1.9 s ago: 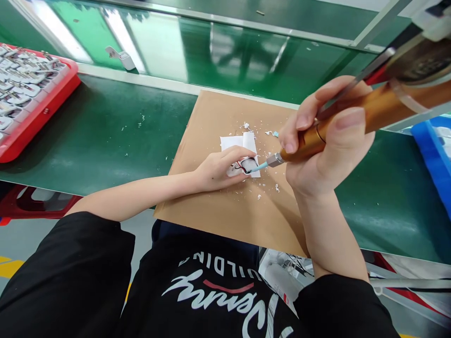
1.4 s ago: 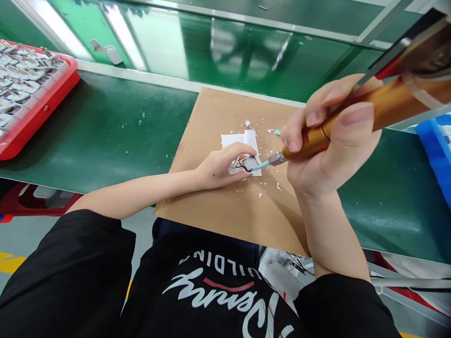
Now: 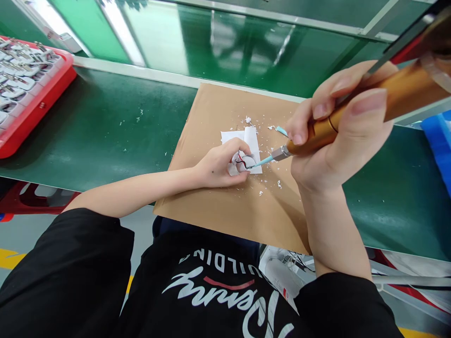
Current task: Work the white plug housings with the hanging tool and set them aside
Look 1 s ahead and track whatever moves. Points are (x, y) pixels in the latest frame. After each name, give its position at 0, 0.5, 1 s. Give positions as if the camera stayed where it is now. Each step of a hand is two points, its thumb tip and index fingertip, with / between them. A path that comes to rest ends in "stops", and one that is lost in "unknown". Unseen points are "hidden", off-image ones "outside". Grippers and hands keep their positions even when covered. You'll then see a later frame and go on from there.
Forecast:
orange hanging glue dispenser: (388, 98) (390, 95) outside
white plug housing with wires: (242, 162) (241, 162) (237, 61)
left hand: (245, 171)/(248, 158) (244, 169)/(249, 158) (236, 74)/(233, 54)
right hand: (388, 84)/(320, 102) (390, 76)/(321, 90) (378, 77)/(331, 87)

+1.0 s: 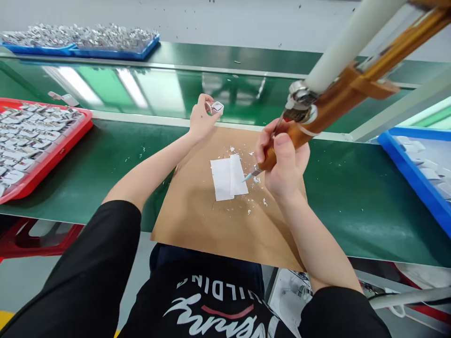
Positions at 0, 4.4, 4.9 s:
orange hanging glue dispenser: (314, 120) (300, 113) (294, 120)
white plug housing with wires: (217, 108) (132, 105) (132, 105)
white plug housing with wires: hidden (336, 111) (274, 123)
left hand: (217, 116)/(213, 104) (215, 113)/(210, 129) unknown
right hand: (279, 132)/(266, 133) (278, 131)/(265, 129) (262, 147)/(260, 135)

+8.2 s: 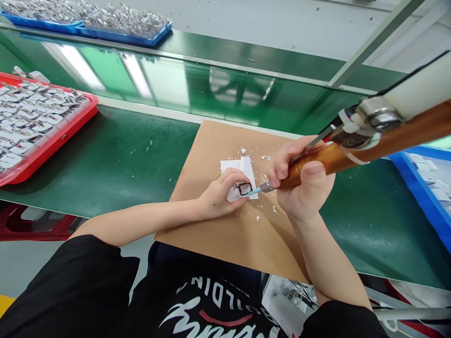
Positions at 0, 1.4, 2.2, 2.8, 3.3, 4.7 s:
orange hanging glue dispenser: (359, 147) (356, 147) (373, 126) (383, 124) (376, 117) (359, 169)
white plug housing with wires: (244, 189) (245, 187) (231, 125) (165, 108) (110, 93) (110, 93)
left hand: (247, 197)/(249, 183) (244, 197)/(250, 178) (231, 129)/(227, 119) (225, 116)/(226, 102) (232, 125)/(234, 127) (190, 146)/(192, 146)
right hand: (309, 159)/(290, 154) (311, 154)/(296, 152) (314, 142)/(299, 143) (318, 142)/(302, 142) (326, 133)/(312, 132) (295, 155)/(293, 170)

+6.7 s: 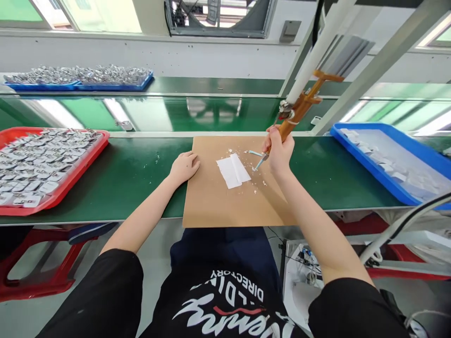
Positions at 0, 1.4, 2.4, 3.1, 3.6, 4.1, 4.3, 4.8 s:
orange hanging glue dispenser: (295, 116) (278, 100) (278, 103) (258, 113) (269, 114) (263, 100) (268, 99) (270, 102)
white plug housing with wires: hidden (291, 107) (291, 107) (291, 107) (262, 124) (234, 140) (222, 146) (214, 146)
right hand: (273, 126)/(270, 132) (257, 109)/(255, 112) (258, 113)/(256, 116) (249, 129)/(246, 125) (264, 129)/(258, 133) (244, 119)/(243, 119) (242, 113)/(243, 116) (243, 114)/(244, 118)

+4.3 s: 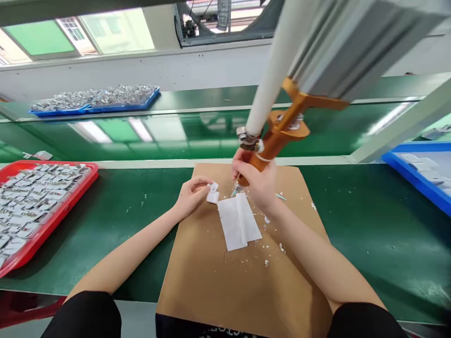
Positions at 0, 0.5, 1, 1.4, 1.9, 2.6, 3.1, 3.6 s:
orange hanging glue dispenser: (275, 143) (278, 154) (274, 147) (265, 154) (231, 177) (239, 178) (237, 178) (244, 175)
white plug housing with wires: (213, 195) (201, 195) (195, 195) (201, 197) (213, 206) (210, 207) stops
left hand: (211, 188)/(212, 184) (197, 192)/(197, 193) (197, 195)/(201, 185) (208, 203)/(206, 198) (229, 211)/(224, 200) (231, 212)/(222, 199) (230, 212)/(222, 200) (227, 212)/(216, 203)
right hand: (233, 162)/(235, 166) (233, 167)/(235, 173) (238, 153)/(242, 165) (231, 157)/(238, 169) (217, 170)/(223, 174) (219, 172)/(231, 184) (218, 171)/(227, 183) (225, 169)/(232, 181)

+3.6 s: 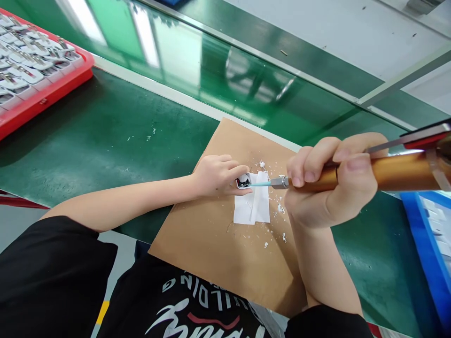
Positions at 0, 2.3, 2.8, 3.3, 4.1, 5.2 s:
orange hanging glue dispenser: (398, 172) (423, 212) (355, 190) outside outside outside
white plug housing with wires: (244, 180) (297, 117) stops
white plug housing with wires: hidden hidden hidden (294, 180) (264, 197) (276, 216)
right hand: (351, 146)/(336, 168) (370, 223)/(357, 200) (328, 210)/(328, 193) (413, 238)/(363, 225) (406, 250)/(379, 219) (414, 253)/(378, 236)

